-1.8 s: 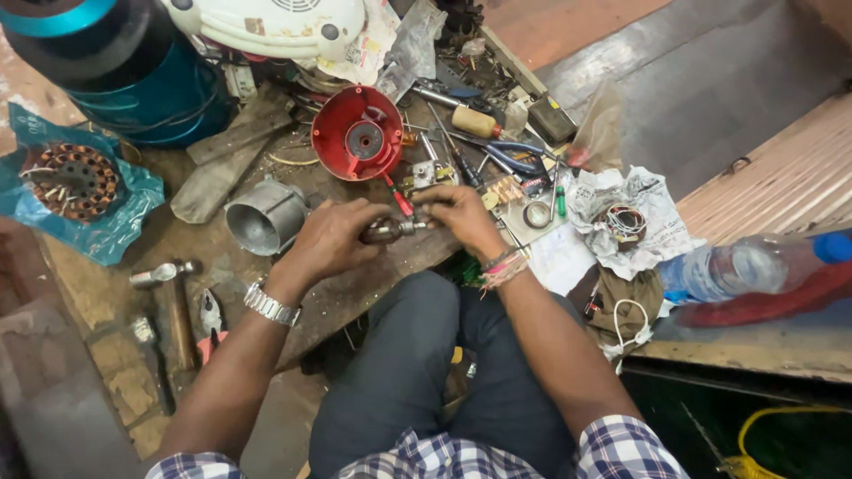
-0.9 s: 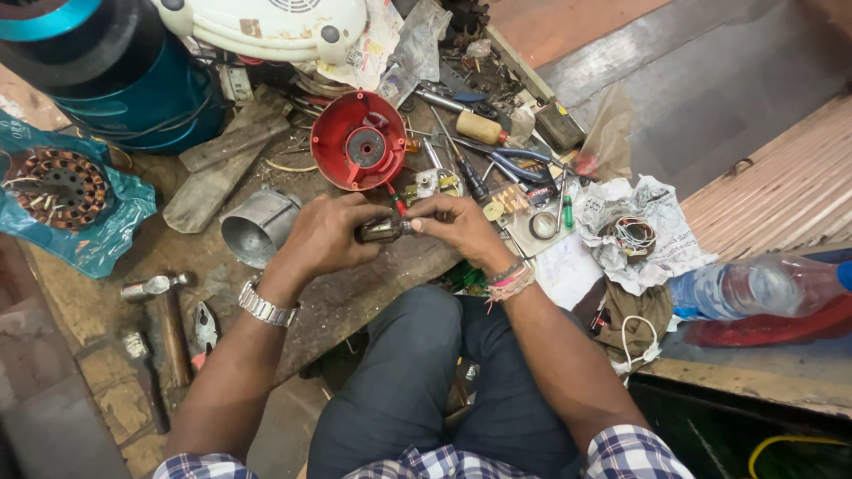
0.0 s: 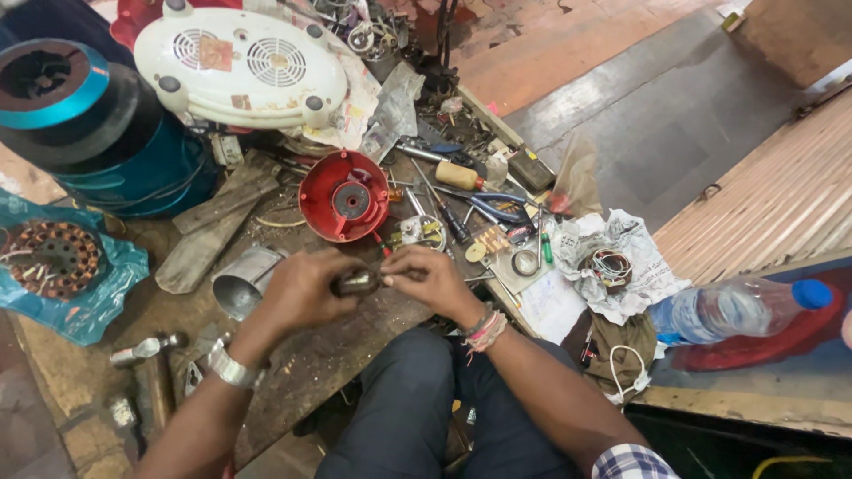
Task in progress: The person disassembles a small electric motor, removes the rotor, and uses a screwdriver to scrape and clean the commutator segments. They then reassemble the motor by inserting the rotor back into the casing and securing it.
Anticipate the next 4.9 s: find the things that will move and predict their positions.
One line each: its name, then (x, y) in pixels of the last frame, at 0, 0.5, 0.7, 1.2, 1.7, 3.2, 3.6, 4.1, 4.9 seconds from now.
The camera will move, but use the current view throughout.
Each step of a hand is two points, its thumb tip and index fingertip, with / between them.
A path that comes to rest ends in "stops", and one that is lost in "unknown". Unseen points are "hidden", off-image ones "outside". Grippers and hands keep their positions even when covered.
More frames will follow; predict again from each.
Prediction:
metal motor rotor with fan disc: (354, 282) (362, 272) (388, 246) (407, 255) (401, 259) (408, 266) stops
small dark piece of sandpaper: hidden hidden hidden hidden (415, 242) (436, 219) (430, 221) (428, 227) (449, 215)
left hand: (351, 306)/(362, 269) (368, 291)/(368, 250) (400, 251)/(389, 220) (412, 254)/(406, 234) (414, 253)/(401, 233) (418, 263)/(412, 238) (425, 268)/(421, 240) (430, 271)/(421, 235) (424, 265)/(423, 241)
right hand: (390, 284)/(383, 271) (421, 237)/(409, 235) (435, 225)/(422, 217) (437, 233)/(451, 189) (417, 229)/(428, 196) (428, 230)/(424, 216) (422, 230)/(422, 225) (418, 235)/(419, 227) (439, 218)/(440, 214)

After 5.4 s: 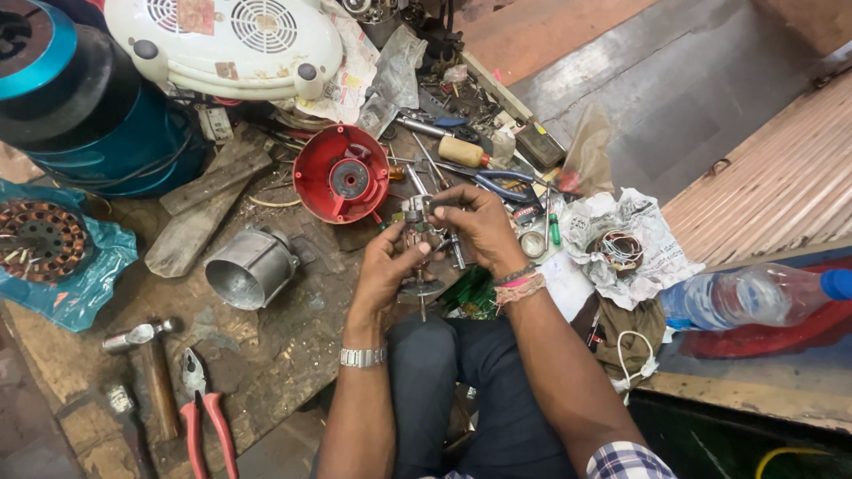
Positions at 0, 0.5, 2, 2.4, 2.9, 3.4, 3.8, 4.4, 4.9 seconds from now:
left hand: (426, 245)/(427, 220) (426, 243)/(423, 221) (432, 249)/(406, 214) (424, 247)/(413, 227) (427, 250)/(414, 228) (434, 251)/(413, 229) (415, 243)/(418, 223) (411, 240)/(425, 218) (427, 245)/(425, 224)
right hand: (440, 209)/(439, 197) (429, 204)/(430, 190) (416, 218)/(430, 214) (431, 214)/(432, 201) (427, 218)/(433, 210) (418, 217)/(434, 211) (431, 208)/(442, 200) (431, 205)/(433, 197) (421, 216)/(427, 209)

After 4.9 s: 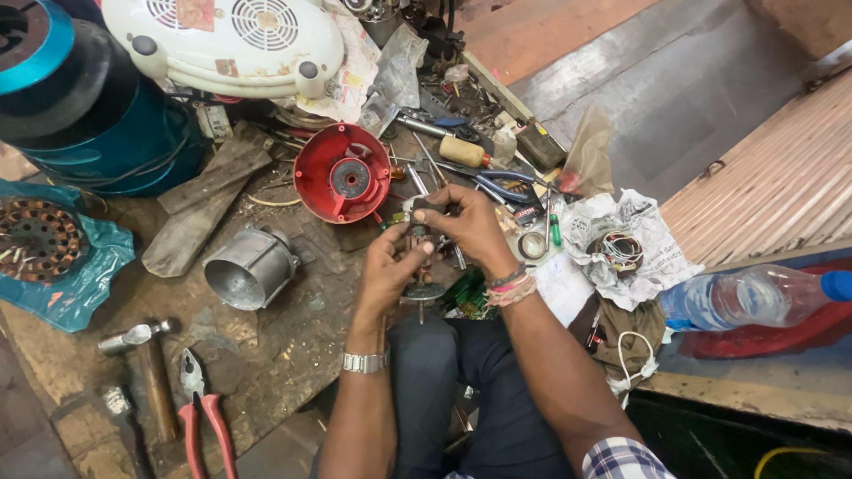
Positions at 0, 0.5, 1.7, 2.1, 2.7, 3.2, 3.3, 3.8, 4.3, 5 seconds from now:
small dark piece of sandpaper: (429, 208) (434, 206) (428, 206) (427, 207) (433, 207) (458, 198) (454, 194) (442, 202) (441, 208) (447, 209)
left hand: (427, 246)/(425, 224) (430, 245)/(422, 223) (434, 246)/(414, 223) (432, 246)/(408, 223) (425, 245)/(423, 229) (417, 238)/(421, 224) (414, 236)/(425, 223) stops
right hand: (421, 216)/(428, 209) (423, 216)/(434, 211) (418, 218)/(437, 216) (418, 219)/(435, 213) (426, 219)/(441, 212) (441, 202)/(455, 200) (443, 201)/(452, 194) (435, 208)/(431, 202) (430, 218)/(427, 205) (426, 220)/(432, 210)

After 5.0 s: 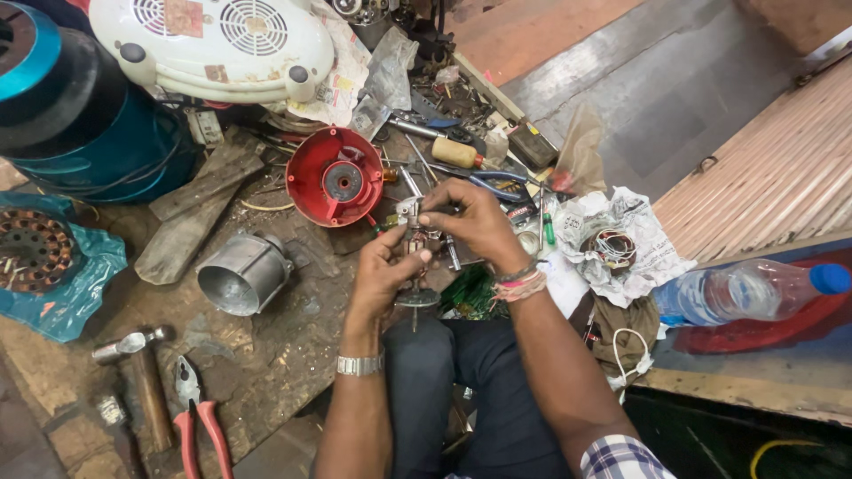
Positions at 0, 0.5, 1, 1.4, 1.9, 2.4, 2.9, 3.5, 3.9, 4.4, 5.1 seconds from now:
small dark piece of sandpaper: (441, 210) (434, 214) (442, 197) (425, 210) (420, 212) (423, 214) (419, 216) (431, 211) (425, 215) (419, 216) (415, 210)
left hand: (426, 255)/(425, 227) (433, 255)/(423, 222) (412, 243)/(417, 225) (411, 244)/(421, 225) (414, 249)/(422, 230) (423, 253)/(425, 231) (432, 256)/(431, 234) (410, 246)/(430, 227) (409, 249)/(428, 235) (427, 253)/(414, 231) (425, 254)/(410, 231)
right hand: (420, 221)/(426, 211) (418, 222)/(426, 214) (438, 203)/(438, 195) (426, 217)/(428, 206) (421, 218)/(428, 213) (418, 222)/(430, 217) (416, 225)/(428, 217) (426, 217)/(432, 211) (420, 221)/(429, 215) (416, 223)/(428, 216) (413, 222)/(429, 219)

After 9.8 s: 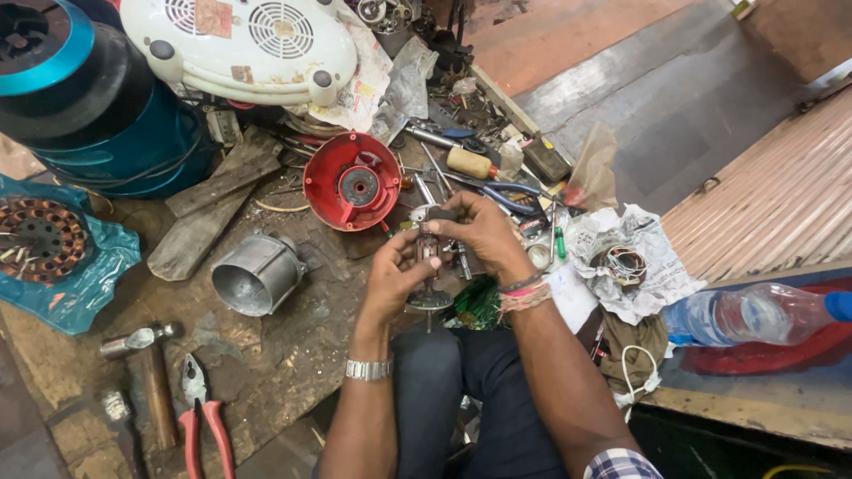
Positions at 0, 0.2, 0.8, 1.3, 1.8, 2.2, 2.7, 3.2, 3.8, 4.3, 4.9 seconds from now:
left hand: (437, 262)/(430, 231) (436, 260)/(426, 230) (433, 261)/(423, 230) (414, 255)/(424, 232) (424, 256)/(427, 231) (429, 256)/(426, 230) (435, 260)/(423, 231) (437, 260)/(426, 229) (437, 259)/(421, 231) (433, 256)/(426, 230) (431, 253)/(427, 231)
right hand: (430, 229)/(439, 217) (422, 228)/(435, 218) (421, 230)/(435, 221) (444, 212)/(454, 209) (444, 217)/(443, 199) (434, 224)/(435, 212) (432, 228)/(440, 225) (428, 226)/(440, 222) (422, 223)/(435, 219) (433, 220)/(441, 215) (447, 215)/(445, 200)

